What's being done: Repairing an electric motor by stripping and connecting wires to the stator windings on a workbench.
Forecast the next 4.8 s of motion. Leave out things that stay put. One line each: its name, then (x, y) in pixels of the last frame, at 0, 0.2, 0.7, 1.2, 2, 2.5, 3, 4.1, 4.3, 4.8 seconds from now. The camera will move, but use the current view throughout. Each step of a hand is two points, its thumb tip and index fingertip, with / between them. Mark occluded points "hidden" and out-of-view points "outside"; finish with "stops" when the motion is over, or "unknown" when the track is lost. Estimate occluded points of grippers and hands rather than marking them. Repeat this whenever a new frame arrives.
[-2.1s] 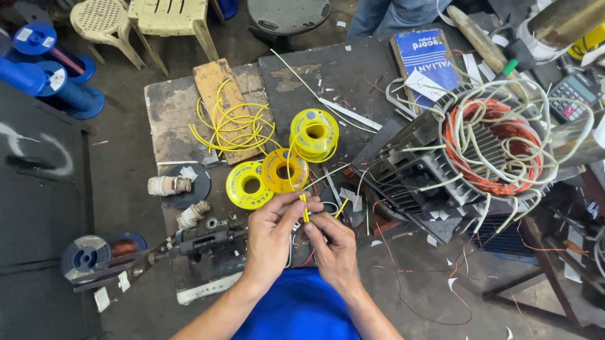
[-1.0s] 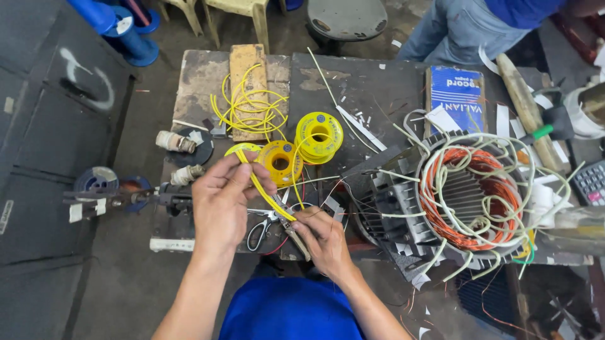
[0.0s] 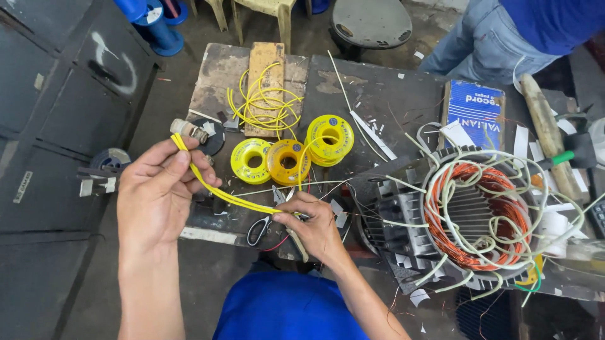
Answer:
short yellow wire: (216, 192) (223, 186) (214, 173) (204, 172) (228, 173) (229, 174) (226, 172) (263, 188) (238, 207) (223, 232)
left hand: (186, 154)/(193, 140) (191, 150)/(197, 137) (168, 142)/(171, 131) (147, 139)/(149, 129) (203, 148)/(207, 138) (197, 146)/(202, 137) (190, 138)/(195, 130) (252, 175)/(224, 141) (282, 235)/(281, 230) (265, 244)/(268, 249)
right hand: (274, 215)/(275, 213) (272, 212)/(272, 210) (275, 206)/(271, 209) (273, 209)/(268, 210) (264, 211)/(258, 212) (274, 211)/(268, 213) (271, 213)/(267, 217) (282, 213)/(279, 215) (282, 230)/(282, 234) (289, 239)/(295, 214)

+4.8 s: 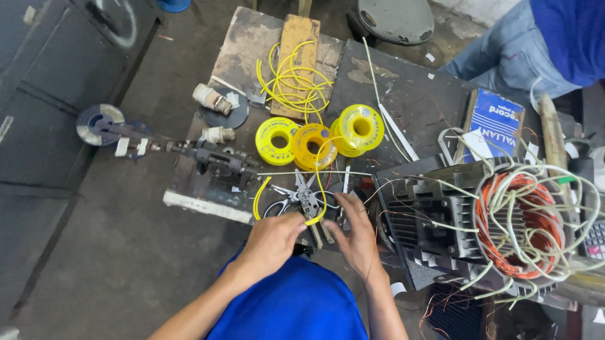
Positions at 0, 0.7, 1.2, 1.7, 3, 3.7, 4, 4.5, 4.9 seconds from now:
short yellow wire: (258, 208) (253, 235) (276, 231) (277, 238) (260, 165) (299, 46) (303, 122) (266, 173) (271, 159)
wire stripper pliers: (310, 205) (316, 230) (324, 226) (324, 215) (333, 216) (346, 210) (344, 205) (193, 92) (195, 58)
left hand: (301, 225)/(303, 230) (263, 204)/(272, 203) (292, 201)/(299, 205) (294, 209)/(302, 211) (277, 130)/(280, 148) (306, 69)/(300, 76) (294, 128)/(299, 132) (261, 175)/(268, 177) (277, 162)/(281, 161)
right hand: (323, 223)/(330, 198) (325, 245)/(323, 224) (322, 248)/(318, 227) (303, 237)/(306, 215) (325, 226)/(329, 212) (326, 234)/(338, 224) (318, 246)/(320, 236) (273, 212)/(271, 203) (281, 202)/(282, 192)

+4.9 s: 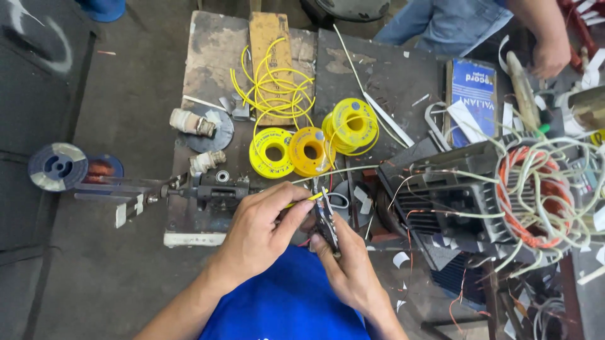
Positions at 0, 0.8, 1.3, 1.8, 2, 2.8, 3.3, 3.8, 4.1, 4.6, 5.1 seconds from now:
short yellow wire: (301, 201) (262, 162) (258, 166) (261, 166) (276, 172) (293, 248) (287, 250) (267, 266) (260, 260) (257, 254) (259, 252)
wire stripper pliers: (325, 218) (325, 212) (321, 214) (319, 212) (322, 212) (317, 210) (317, 226) (295, 236) (286, 228) stops
left hand: (308, 205)/(310, 200) (315, 186)/(315, 186) (308, 187)/(311, 188) (308, 185)/(309, 186) (310, 189)/(312, 187) (307, 185)/(308, 191) (305, 211)/(304, 220) (275, 220)/(283, 224) (266, 211)/(275, 215) (266, 212)/(275, 217) (269, 214)/(276, 223)
right hand: (313, 238)/(309, 225) (315, 226)/(319, 195) (312, 228)/(320, 197) (310, 224)/(316, 197) (311, 226)/(319, 194) (307, 222)/(317, 188) (311, 243)/(310, 218) (291, 250)/(287, 230) (281, 244)/(280, 224) (283, 242)/(279, 218) (290, 240)/(284, 218)

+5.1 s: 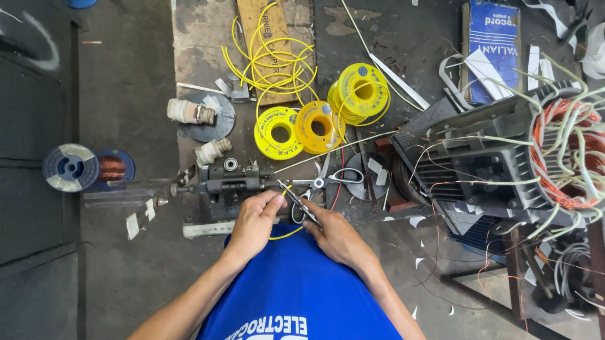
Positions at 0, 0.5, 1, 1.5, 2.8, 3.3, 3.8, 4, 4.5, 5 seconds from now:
short yellow wire: (276, 237) (249, 257) (295, 217) (328, 212) (549, 278) (528, 281) (565, 284) (570, 282) (570, 280) (560, 284)
wire stripper pliers: (302, 206) (335, 176) (347, 183) (349, 175) stops
thin copper lead wire: hidden hidden hidden hidden (577, 301) (587, 302) (586, 278) (594, 276) (593, 259) outside
left hand: (281, 198)/(290, 207) (242, 235)/(251, 248) (293, 225)/(306, 211) (312, 234)/(319, 233) (559, 259)/(554, 248) (563, 260)/(560, 249) (581, 258)/(578, 256) (586, 259)/(583, 259) (586, 259)/(584, 255) (553, 253)/(551, 242)
right hand: (306, 222)/(297, 201) (333, 192)/(326, 178) (338, 201)/(354, 175) (361, 306)/(344, 275) (575, 288)/(572, 271) (584, 289)/(577, 274) (582, 279)/(578, 268) (597, 279)/(589, 263) (593, 271)/(596, 258) outside/(600, 267)

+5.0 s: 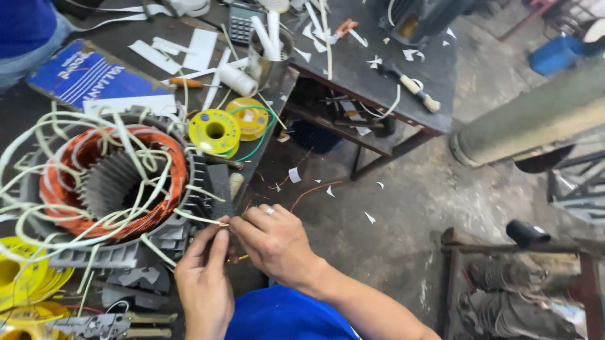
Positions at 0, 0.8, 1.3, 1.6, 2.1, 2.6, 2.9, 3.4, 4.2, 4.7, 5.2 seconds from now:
short yellow wire: (241, 258) (230, 267) (232, 257) (231, 250) (234, 253) (233, 255) (255, 233) (261, 227) (270, 183) (269, 207) (257, 213)
thin copper lead wire: (302, 195) (268, 188) (292, 191) (292, 188) (292, 187) (286, 184) (287, 212) (270, 206) (333, 176) (253, 224) (255, 198)
left hand: (224, 233)/(223, 220) (211, 220)/(214, 212) (219, 216)/(222, 209) (216, 216)/(221, 207) (225, 217)/(222, 206) (221, 222)/(228, 209) (216, 216)/(224, 210) (216, 210)/(224, 207) (215, 198)/(220, 193) (211, 198)/(214, 200) (214, 202)/(216, 201)
right hand: (232, 229)/(234, 224) (238, 219)/(235, 214) (243, 219)/(240, 217) (244, 216)/(241, 214) (241, 217)/(239, 215) (240, 219)/(235, 214) (310, 171)/(300, 156) (283, 259)/(272, 254) (299, 179)/(295, 167) (315, 252)/(301, 250) (287, 298)/(288, 219)

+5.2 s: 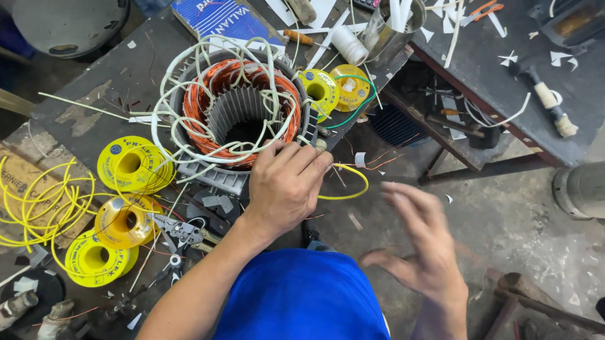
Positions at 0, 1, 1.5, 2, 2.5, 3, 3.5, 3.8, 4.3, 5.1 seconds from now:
short yellow wire: (366, 184) (328, 211) (335, 204) (336, 200) (343, 220) (363, 209) (359, 208) (355, 209) (356, 187) (361, 210)
thin copper lead wire: (369, 168) (395, 252) (405, 252) (410, 252) (375, 231) (374, 127) (329, 158) (328, 159) (329, 152) (374, 188)
left hand: (328, 160)/(328, 159) (330, 165)/(331, 165) (330, 170)/(331, 166) (331, 174)/(335, 163) (323, 174)/(331, 167) (320, 175)/(327, 175) (319, 176)/(327, 173) (320, 178)/(326, 175) (319, 170)/(326, 171) (321, 178)/(322, 177)
right hand: (369, 277)/(400, 201) (334, 177)/(337, 167) (340, 179)/(340, 176) (341, 180)/(342, 178) (339, 182)/(337, 178) (330, 166)/(333, 166) (317, 133)/(327, 151) (316, 129)/(327, 148) (333, 193)/(345, 170) (326, 186)/(320, 186)

